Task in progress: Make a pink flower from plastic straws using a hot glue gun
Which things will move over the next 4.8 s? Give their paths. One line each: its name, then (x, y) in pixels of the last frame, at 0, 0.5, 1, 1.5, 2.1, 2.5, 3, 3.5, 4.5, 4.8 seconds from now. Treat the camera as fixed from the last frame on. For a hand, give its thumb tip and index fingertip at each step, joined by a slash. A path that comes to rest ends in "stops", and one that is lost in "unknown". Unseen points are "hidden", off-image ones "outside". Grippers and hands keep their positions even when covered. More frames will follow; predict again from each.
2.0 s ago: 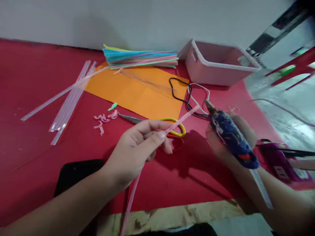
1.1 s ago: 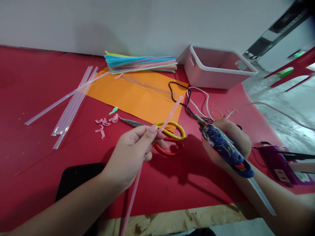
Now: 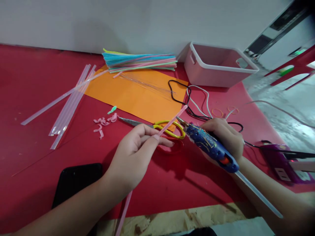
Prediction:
left hand: (161, 134)/(159, 139) (163, 136)/(160, 140) (162, 135)/(160, 141) (164, 138)/(163, 142) (166, 139)/(163, 142) (165, 139)/(163, 143) (166, 137)/(164, 142) stops

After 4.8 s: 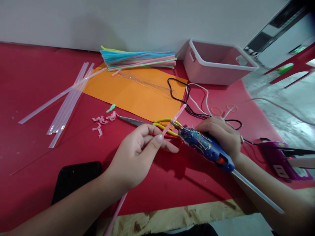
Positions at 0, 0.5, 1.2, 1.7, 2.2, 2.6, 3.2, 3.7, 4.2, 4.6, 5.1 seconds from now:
blue hot glue gun: (205, 146) (205, 148) (205, 150) (205, 151) (204, 152) (204, 153) (206, 155) (213, 145) (211, 146) (210, 147) (207, 151)
right hand: (196, 133)/(194, 136) (196, 133)/(193, 137) (195, 135)/(193, 137) (195, 137)/(193, 138) (194, 138)/(193, 139) (194, 140)/(192, 141) (195, 141)/(193, 141) (201, 132)/(202, 135) (201, 132)/(199, 136) (196, 135)/(198, 137) (195, 136)/(194, 139)

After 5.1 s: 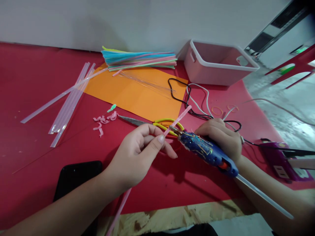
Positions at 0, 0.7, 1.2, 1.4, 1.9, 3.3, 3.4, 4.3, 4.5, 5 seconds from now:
blue hot glue gun: (207, 151) (214, 151) (211, 146) (211, 147) (208, 150) (211, 147) (211, 147) (207, 156) (215, 160) (213, 148)
right hand: (196, 136)/(194, 139) (202, 136)/(200, 138) (200, 133)/(200, 136) (200, 133)/(199, 136) (196, 137)/(194, 139) (200, 135)/(197, 137) (201, 136)/(196, 137) (196, 145)/(191, 143) (202, 144)/(197, 144) (200, 137)/(198, 139)

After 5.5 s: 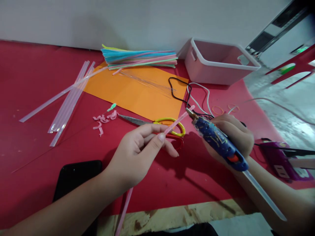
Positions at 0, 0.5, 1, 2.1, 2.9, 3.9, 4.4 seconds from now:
blue hot glue gun: (219, 141) (217, 138) (215, 138) (214, 141) (213, 140) (210, 144) (209, 148)
left hand: (166, 133)/(171, 134) (167, 131)/(171, 125) (165, 130)/(168, 126) (166, 131)/(173, 124) (166, 132)/(174, 125) stops
right hand: (203, 131)/(204, 133) (204, 129)/(207, 132) (201, 132)/(205, 133) (202, 132)/(202, 134) (200, 133)/(199, 135) (197, 134)/(197, 136) (199, 137)/(195, 138)

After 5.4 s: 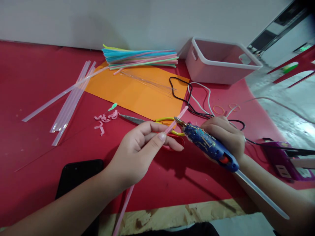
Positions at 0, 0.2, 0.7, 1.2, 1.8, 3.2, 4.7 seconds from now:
pink plastic straw strip: (167, 131) (166, 131) (156, 127) (166, 137) (170, 141) (172, 140) (163, 169)
blue hot glue gun: (209, 145) (214, 156) (211, 134) (213, 141) stops
left hand: (166, 131)/(168, 134) (166, 131)/(167, 133) (159, 126)/(162, 127) (169, 137)/(168, 144) (172, 144)/(170, 146) (174, 141)/(169, 147) (180, 144)/(182, 152)
right hand: (199, 135)/(196, 137) (200, 141)/(197, 142) (221, 140)/(211, 131) (204, 129)/(201, 121) (171, 142)/(177, 138) (181, 127)/(176, 130) (206, 117)/(204, 120)

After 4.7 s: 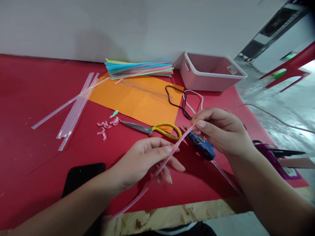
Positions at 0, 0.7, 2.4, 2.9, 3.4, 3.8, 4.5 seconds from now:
pink plastic straw strip: (160, 169) (160, 177) (159, 154) (159, 162) (142, 169) (140, 168) (159, 134)
blue hot glue gun: (202, 146) (202, 146) (202, 146) (202, 146) (202, 146) (199, 143) (213, 143)
left hand: (174, 147)/(176, 154) (183, 167)/(171, 157) (170, 146)/(166, 148) (171, 146)/(167, 149) (159, 135)/(158, 139) (156, 132)/(155, 142) (157, 134)/(160, 142)

